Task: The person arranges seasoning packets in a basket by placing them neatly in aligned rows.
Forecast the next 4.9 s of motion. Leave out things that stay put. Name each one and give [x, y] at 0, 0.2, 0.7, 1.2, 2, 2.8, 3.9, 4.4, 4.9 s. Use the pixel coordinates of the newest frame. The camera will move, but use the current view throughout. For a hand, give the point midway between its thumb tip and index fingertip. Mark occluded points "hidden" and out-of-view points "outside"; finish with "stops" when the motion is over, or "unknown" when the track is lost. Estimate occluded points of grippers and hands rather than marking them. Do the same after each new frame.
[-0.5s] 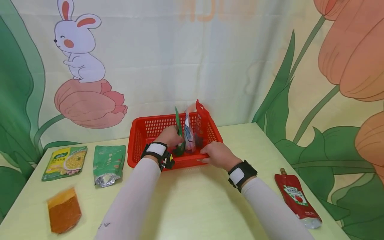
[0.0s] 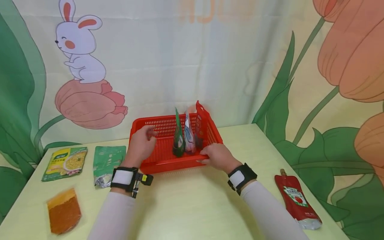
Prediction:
green salt pouch with white lettering: [109, 165] [109, 165] [109, 162] [110, 160] [110, 141] [176, 154] [191, 142] [186, 139] [180, 129]
left hand: [154, 131] [127, 138] [111, 162] [115, 165] [115, 149] [174, 161] [183, 147] [185, 149] [182, 145]
right hand: [194, 158] [195, 158] [195, 158] [195, 158] [195, 157] [176, 151] [180, 141] [179, 152] [175, 153]

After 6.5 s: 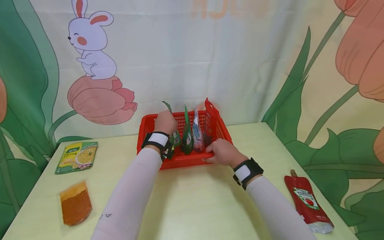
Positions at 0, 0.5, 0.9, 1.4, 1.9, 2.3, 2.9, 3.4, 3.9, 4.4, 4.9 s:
red Heinz ketchup pouch: [308, 202] [308, 202] [308, 202] [308, 202] [308, 202] [308, 202] [308, 202] [304, 199] [303, 195] [291, 181] [261, 176]
left hand: [172, 123] [175, 130] [177, 134] [173, 144] [172, 161] [169, 160] [169, 160] [169, 159] [169, 160] [174, 158] [211, 158]
right hand: [199, 156] [200, 156] [200, 156] [199, 156] [200, 156] [202, 155] [280, 185] [285, 197] [286, 194] [274, 178] [246, 171]

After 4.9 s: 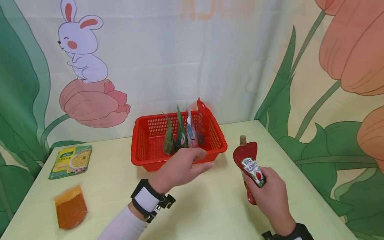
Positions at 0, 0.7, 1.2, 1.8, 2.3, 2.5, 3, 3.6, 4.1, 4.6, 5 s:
red Heinz ketchup pouch: [251, 171] [223, 183] [216, 188] [210, 198] [207, 167] [207, 159] [203, 144] [177, 155] [161, 137] [157, 134] [156, 137]
left hand: [204, 156] [212, 157] [213, 164] [207, 173] [199, 147] [206, 153] [198, 153] [176, 141] [159, 120] [156, 118] [156, 122]
right hand: [239, 167] [212, 177] [207, 179] [195, 184] [192, 165] unknown

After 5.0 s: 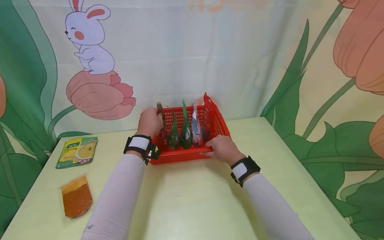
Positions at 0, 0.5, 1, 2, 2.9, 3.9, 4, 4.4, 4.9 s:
yellow and green corn soup packet: [77, 152] [77, 152] [77, 152] [79, 151] [92, 124] [180, 135] [183, 137] [197, 148] [196, 141]
left hand: [161, 116] [159, 117] [135, 118] [78, 153] [101, 132] [170, 141] [174, 143] [184, 150] [179, 140]
right hand: [199, 150] [199, 149] [198, 149] [199, 150] [199, 149] [196, 140] [197, 139] [192, 156] [189, 150]

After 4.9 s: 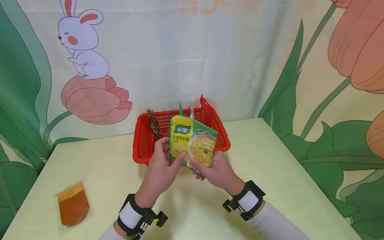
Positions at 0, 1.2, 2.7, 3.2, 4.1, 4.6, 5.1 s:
yellow and green corn soup packet: [192, 145] [172, 128] [144, 132] [148, 132] [149, 139] stops
left hand: [176, 144] [174, 137] [144, 125] [150, 130] [148, 135] [112, 171] [84, 201]
right hand: [186, 153] [176, 159] [196, 153] stops

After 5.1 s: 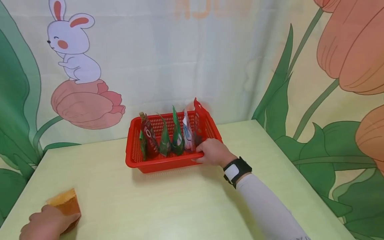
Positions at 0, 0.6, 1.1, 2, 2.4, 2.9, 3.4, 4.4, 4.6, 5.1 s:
clear packet of orange spice powder: [66, 208] [65, 206] [96, 178] [167, 143] [179, 148] [176, 141] [172, 131] [147, 136] [142, 134] [128, 141]
left hand: [75, 209] [76, 208] [105, 179] [165, 154] [174, 159] [174, 143] [176, 143] [151, 140] [147, 141] [132, 132]
right hand: [191, 155] [191, 155] [191, 155] [183, 146] [174, 156] [174, 157] [171, 161] [189, 156] stops

